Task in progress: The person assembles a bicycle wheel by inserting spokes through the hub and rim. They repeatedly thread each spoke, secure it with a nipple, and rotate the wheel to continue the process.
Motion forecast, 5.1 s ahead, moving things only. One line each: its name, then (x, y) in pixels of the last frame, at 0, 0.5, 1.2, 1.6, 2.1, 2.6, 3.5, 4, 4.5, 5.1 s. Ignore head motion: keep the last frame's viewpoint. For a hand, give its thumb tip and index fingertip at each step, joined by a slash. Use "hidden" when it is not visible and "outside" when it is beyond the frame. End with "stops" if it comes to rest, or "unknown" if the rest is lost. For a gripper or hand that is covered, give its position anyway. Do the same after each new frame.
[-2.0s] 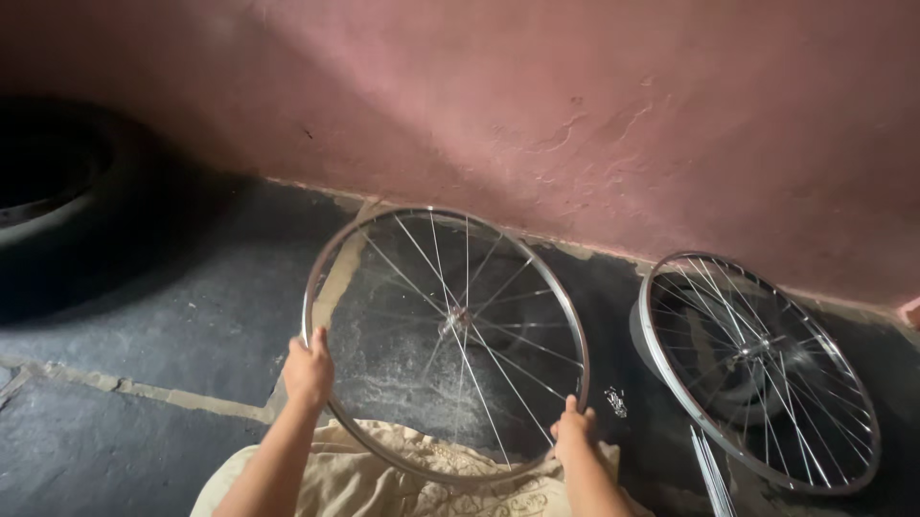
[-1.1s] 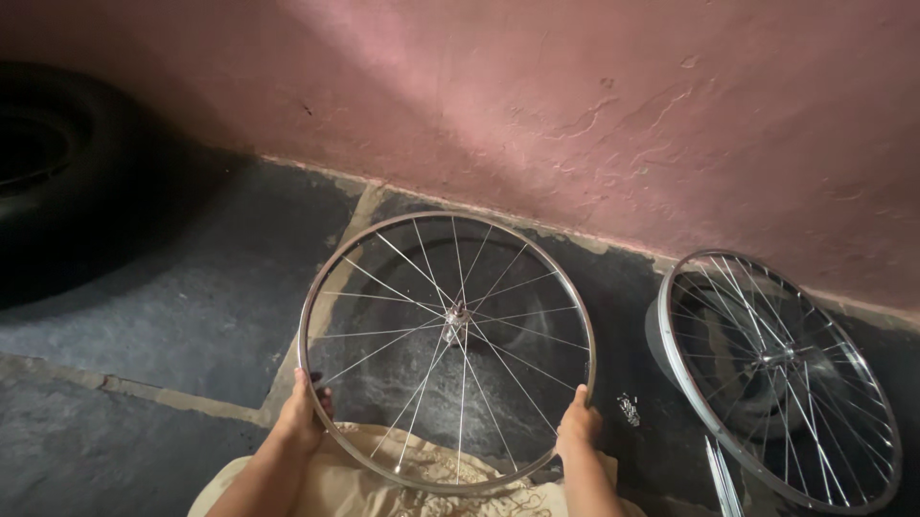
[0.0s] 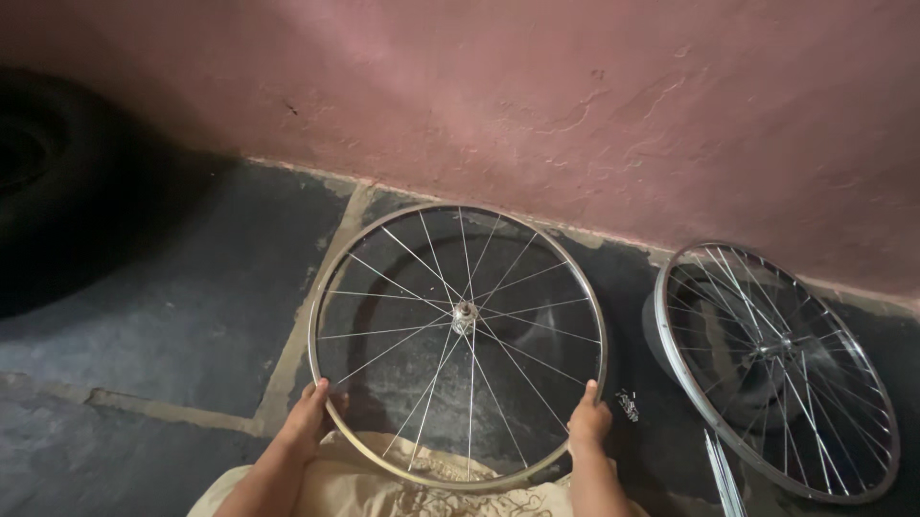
partly laced bicycle wheel: (460, 333) (461, 335) (464, 323) (459, 327) (460, 331) (473, 341) (545, 358) (498, 348) (520, 370) (551, 361)
left hand: (328, 368)/(336, 368) (327, 370)/(334, 369) (322, 367)/(331, 364) (326, 368)/(333, 365) (331, 378)/(335, 375) (355, 392)/(362, 374) (449, 370)/(455, 351) (530, 214)/(504, 151) (569, 259)/(539, 174) (643, 206)/(639, 116)
right hand: (594, 371)/(579, 397) (598, 373)/(581, 402) (606, 378)/(582, 394) (595, 372)/(577, 400) (589, 369)/(574, 397) (615, 351)/(621, 362) (615, 213)/(592, 207) (583, 328)/(605, 313) (617, 348)/(615, 328) (697, 516)/(738, 508)

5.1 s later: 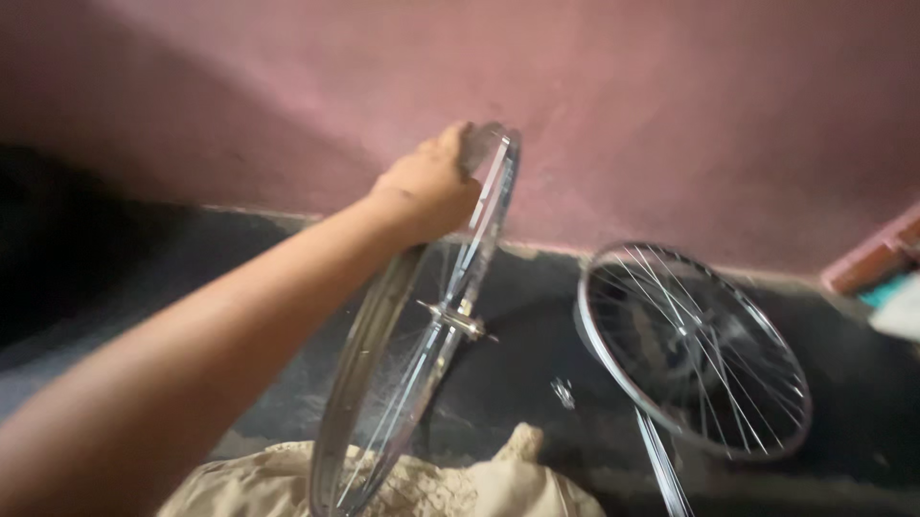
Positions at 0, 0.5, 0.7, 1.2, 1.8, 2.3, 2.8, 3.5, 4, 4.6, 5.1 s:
partly laced bicycle wheel: (424, 319) (423, 317) (425, 316) (434, 321) (421, 311) (426, 306) (447, 315) (447, 325) (426, 324) stops
bundle of loose spokes: (661, 464) (638, 457) (628, 454) (614, 445) (622, 450) stops
single metal spoke: hidden hidden hidden hidden (548, 380) (505, 314) (514, 345) (515, 353) (352, 301) (365, 320) (385, 324)
left hand: (470, 182)/(465, 119) (472, 178)/(475, 133) (468, 180)/(471, 134) (465, 185)/(472, 128) (456, 178)/(442, 116) (466, 192)/(442, 128) (452, 281)/(444, 200) (422, 323)/(428, 316) (286, 290)/(288, 285) (295, 303)/(297, 296) (316, 300)/(317, 294)

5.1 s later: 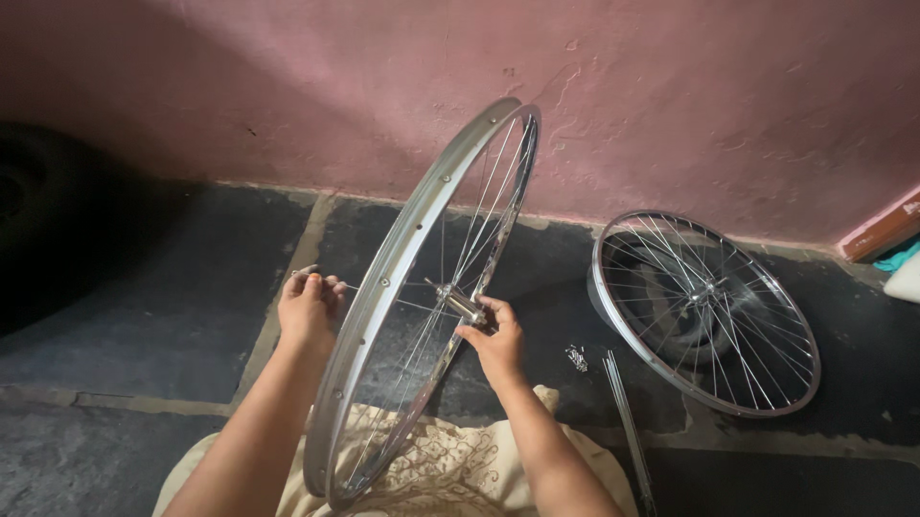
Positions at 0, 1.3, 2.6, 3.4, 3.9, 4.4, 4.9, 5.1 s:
partly laced bicycle wheel: (428, 299) (431, 300) (413, 297) (415, 285) (415, 286) (394, 275) stops
single metal spoke: (385, 299) (420, 310) (526, 333) (512, 351) stops
single metal spoke: hidden hidden hidden hidden (657, 414) (627, 337) (576, 405) (554, 355)
left hand: (315, 276)/(316, 270) (426, 217)/(422, 156) (384, 349)/(397, 253) (367, 340)/(363, 243) (357, 393)/(357, 300) (324, 294)/(314, 207) (315, 312)/(316, 221) (309, 307)/(312, 216)
right hand: (458, 327)/(477, 299) (466, 329)/(484, 304) (595, 363)/(589, 359) (652, 437)/(657, 445) (682, 437)/(685, 445) (705, 399)/(700, 390) (585, 407)/(586, 393) (618, 400)/(619, 387)

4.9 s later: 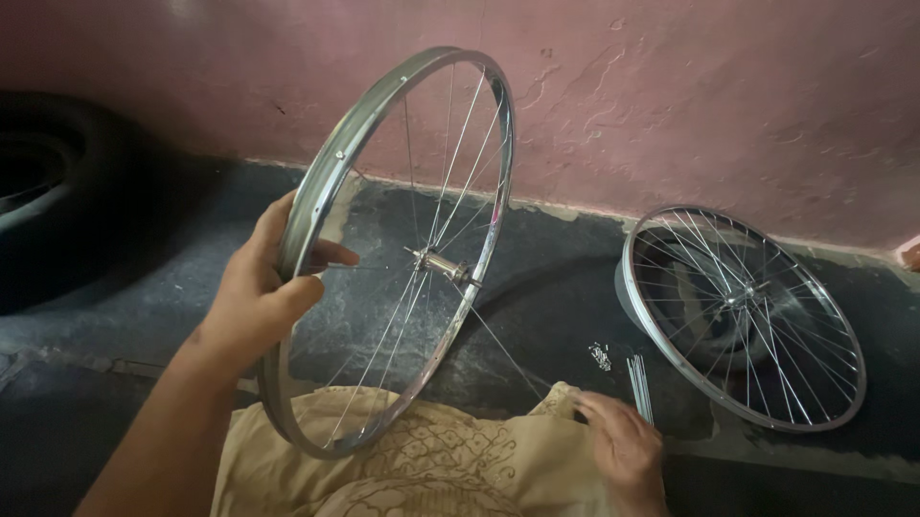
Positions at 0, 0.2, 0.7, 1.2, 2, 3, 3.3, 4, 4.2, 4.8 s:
partly laced bicycle wheel: (395, 256) (393, 255) (394, 254) (392, 254) (392, 253) (396, 254) (397, 253) (402, 255) (408, 259) (420, 262)
single metal spoke: (582, 402) (562, 349) (550, 339) (537, 325) (534, 311) (530, 314) (531, 314) (458, 265) (433, 260) (449, 263)
left hand: (305, 289)/(310, 193) (298, 284)/(306, 188) (294, 291)/(307, 196) (289, 292)/(300, 198) (292, 292)/(300, 196) (296, 299)/(303, 206) (293, 300)/(300, 204) (304, 305)/(312, 212) (327, 314)/(330, 224) (355, 321)/(347, 244)
right hand: (592, 405)/(594, 391) (628, 401)/(630, 387) (638, 395)/(634, 381) (618, 376)/(612, 361) (614, 364)/(607, 351) (599, 358)/(592, 355) (603, 361)/(592, 359) (537, 295)/(532, 290) (478, 280)/(509, 266) (465, 276)/(468, 271)

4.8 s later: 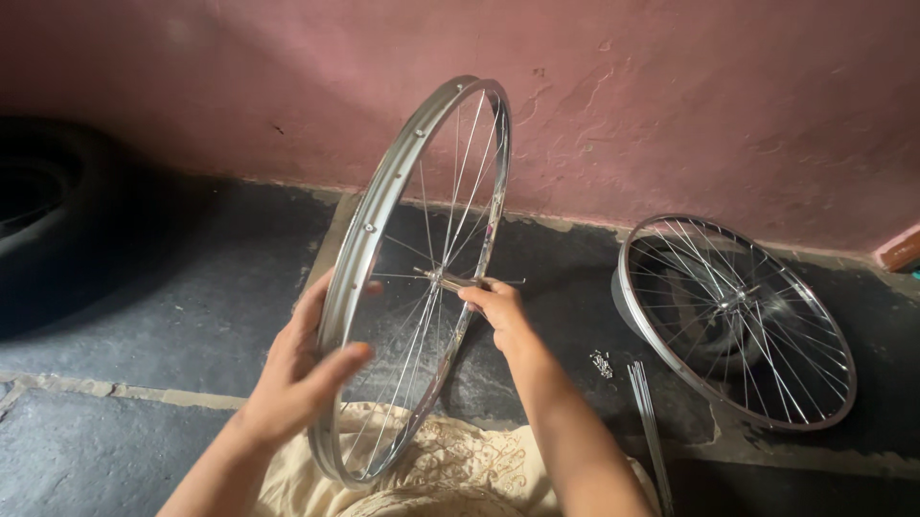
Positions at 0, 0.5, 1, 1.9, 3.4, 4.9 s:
partly laced bicycle wheel: (414, 279) (415, 287) (412, 289) (403, 286) (410, 279) (452, 250)
single metal spoke: (443, 279) (458, 291) (380, 277) (396, 250) (405, 257) hidden
left hand: (350, 343)/(340, 263) (384, 279)/(386, 279) (319, 262)/(326, 256) (373, 219)/(337, 209) (356, 383)/(349, 296) (404, 154)/(439, 126)
right hand: (459, 292)/(462, 286) (459, 306)/(466, 296) (453, 312)/(462, 297) (445, 308)/(453, 297) (460, 291)/(454, 286) (474, 317)/(466, 317)

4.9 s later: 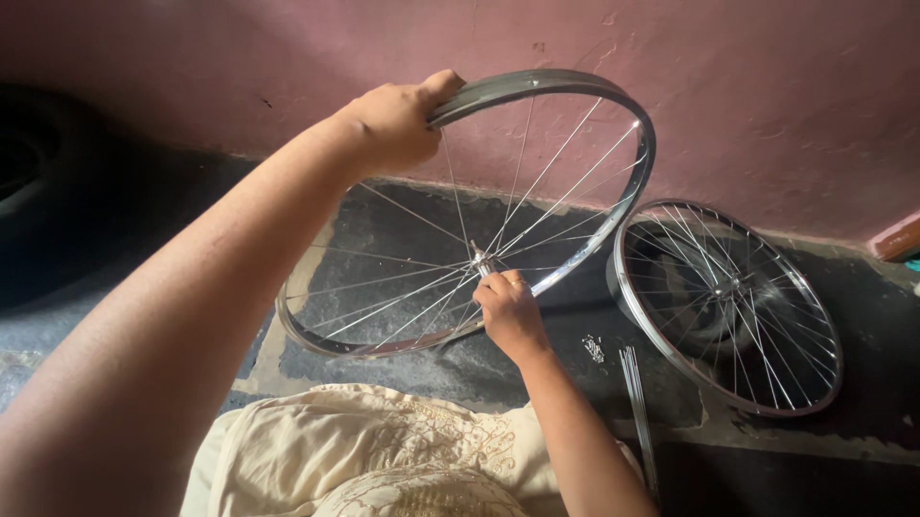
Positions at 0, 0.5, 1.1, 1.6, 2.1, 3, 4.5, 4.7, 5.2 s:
single metal spoke: hidden (544, 229) (548, 193) (531, 198) (507, 195) (515, 200) (529, 191) stops
left hand: (421, 125)/(458, 96) (415, 130)/(444, 95) (413, 134)/(438, 97) (403, 149)/(431, 109) (407, 161)/(434, 115) (404, 170)/(436, 122) (400, 179)/(428, 130) (401, 179)/(428, 127) (397, 184)/(422, 133)
right hand: (485, 300)/(477, 300) (506, 251)/(495, 249) (521, 223)/(503, 205) (525, 229)/(507, 204) (501, 237)/(496, 235) (505, 242)/(508, 237) stops

